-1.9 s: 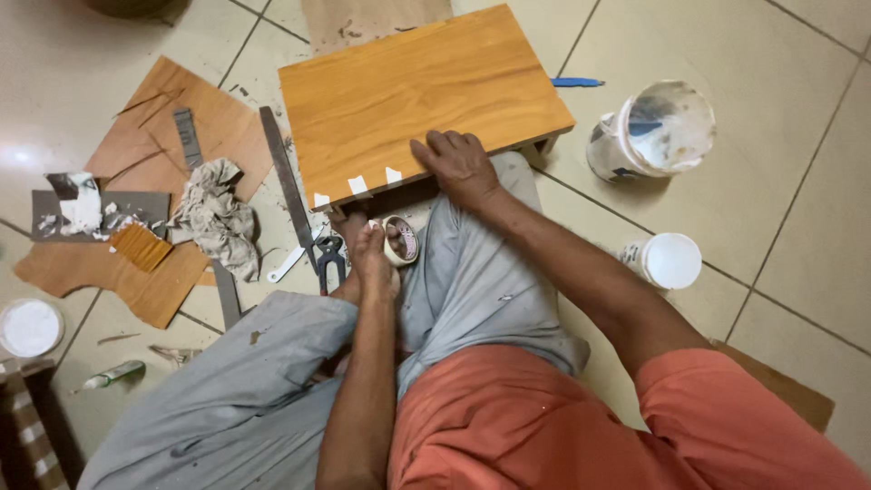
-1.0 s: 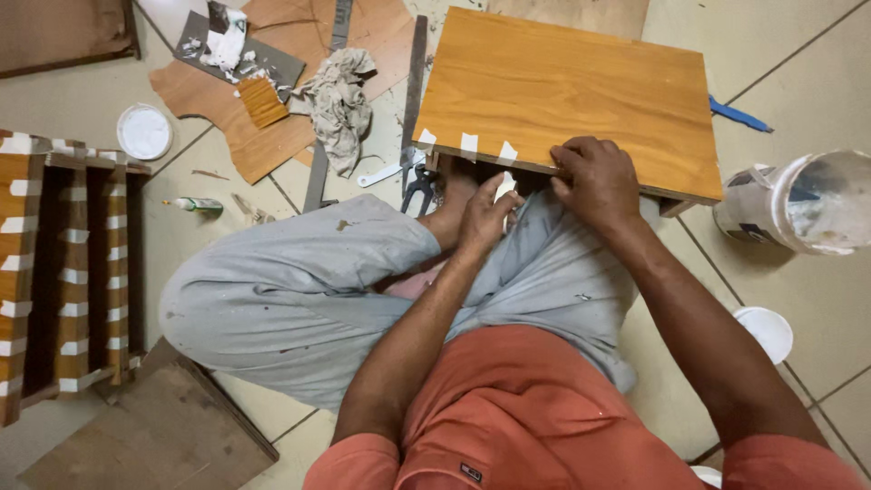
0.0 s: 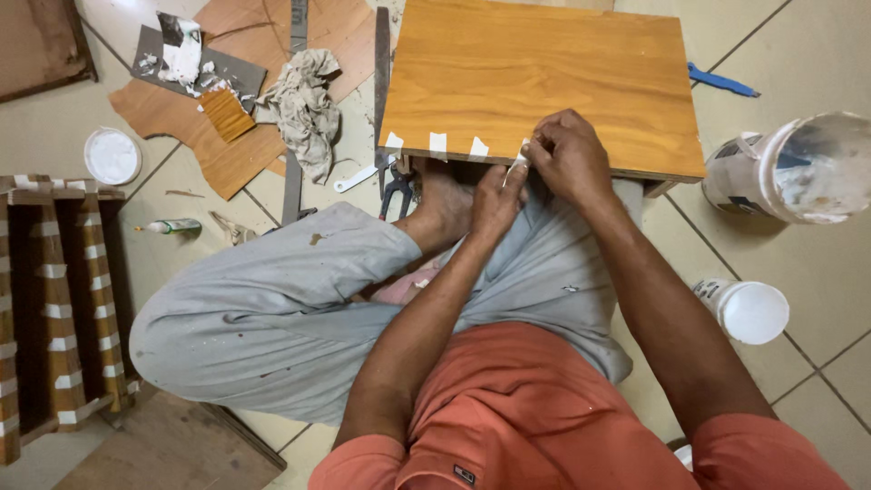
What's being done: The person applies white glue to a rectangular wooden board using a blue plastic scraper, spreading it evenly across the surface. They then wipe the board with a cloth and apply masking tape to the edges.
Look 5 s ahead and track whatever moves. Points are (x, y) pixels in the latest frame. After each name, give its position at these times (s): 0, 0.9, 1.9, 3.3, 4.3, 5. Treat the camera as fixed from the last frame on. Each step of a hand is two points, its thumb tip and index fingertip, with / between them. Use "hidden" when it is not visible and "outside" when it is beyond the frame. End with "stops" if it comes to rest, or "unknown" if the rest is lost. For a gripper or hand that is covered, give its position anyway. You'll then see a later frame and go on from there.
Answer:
wood-veneered board box: (542, 84) (534, 79) (530, 75) (536, 79) (555, 71) (524, 95)
masking tape roll: (514, 177) (515, 181) (506, 181) (499, 194) (511, 186) (474, 201)
left hand: (521, 167)/(521, 185) (518, 168)/(522, 180) (518, 137)/(523, 148) (509, 163)/(512, 165) (509, 142)/(516, 149) (466, 162)/(469, 169)
right hand: (526, 148)/(538, 138) (543, 165)/(525, 141) (523, 159)/(522, 143) (665, 152)/(680, 133) (683, 132)/(666, 135) (646, 176)/(645, 184)

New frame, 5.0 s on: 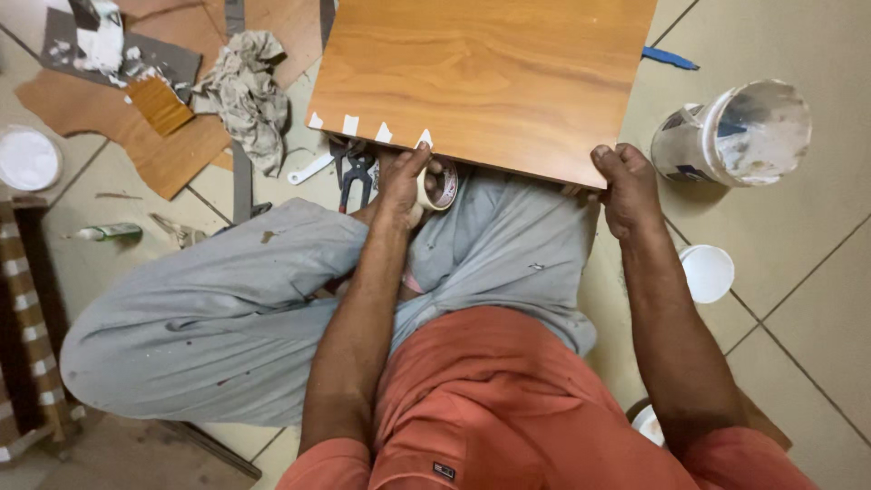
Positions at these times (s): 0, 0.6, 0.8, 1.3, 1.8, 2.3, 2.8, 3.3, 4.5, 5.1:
masking tape roll: (437, 185) (484, 207) (548, 227) (493, 214) (478, 204) (482, 201) (486, 205) (492, 203) (523, 221) (522, 219)
left hand: (426, 145)/(429, 153) (494, 211)/(494, 185) (552, 237)/(551, 197) (501, 215)/(497, 193) (470, 170)/(476, 168) (469, 170)/(475, 171) (473, 171)/(477, 172) (471, 167)/(477, 173) (513, 181)/(521, 186) (516, 181)/(522, 186)
right hand: (601, 150)/(600, 158) (619, 176)/(622, 169) (572, 218)/(574, 210) (509, 194)/(514, 193) (463, 147)/(473, 146) (467, 149)/(480, 124) (466, 165)/(467, 135) (468, 163)/(463, 138) (517, 162)/(526, 158) (513, 154)/(522, 134)

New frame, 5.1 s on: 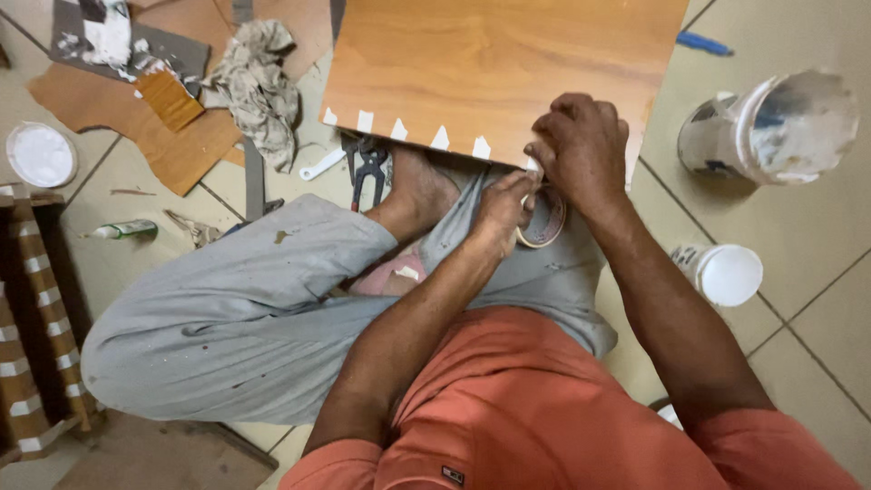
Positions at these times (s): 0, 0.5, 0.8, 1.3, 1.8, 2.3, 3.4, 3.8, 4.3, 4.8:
masking tape roll: (539, 216) (539, 217) (537, 213) (515, 216) (501, 217) (492, 219) (570, 235) stops
left hand: (534, 177)/(540, 182) (531, 177)/(534, 181) (531, 170)/(534, 180) (495, 182)/(502, 184) (479, 182)/(487, 185) (475, 186)/(480, 189) (577, 239)/(568, 196) (581, 190)/(584, 206) (578, 192)/(579, 208) (580, 192)/(577, 210)
right hand: (531, 150)/(541, 129) (536, 178)/(537, 139) (539, 172)/(535, 141) (535, 168)/(532, 147) (523, 165)/(538, 120) (574, 192)/(598, 141) (590, 219)/(596, 217) (596, 169)/(603, 168) (576, 170)/(638, 103) (582, 164)/(646, 99)

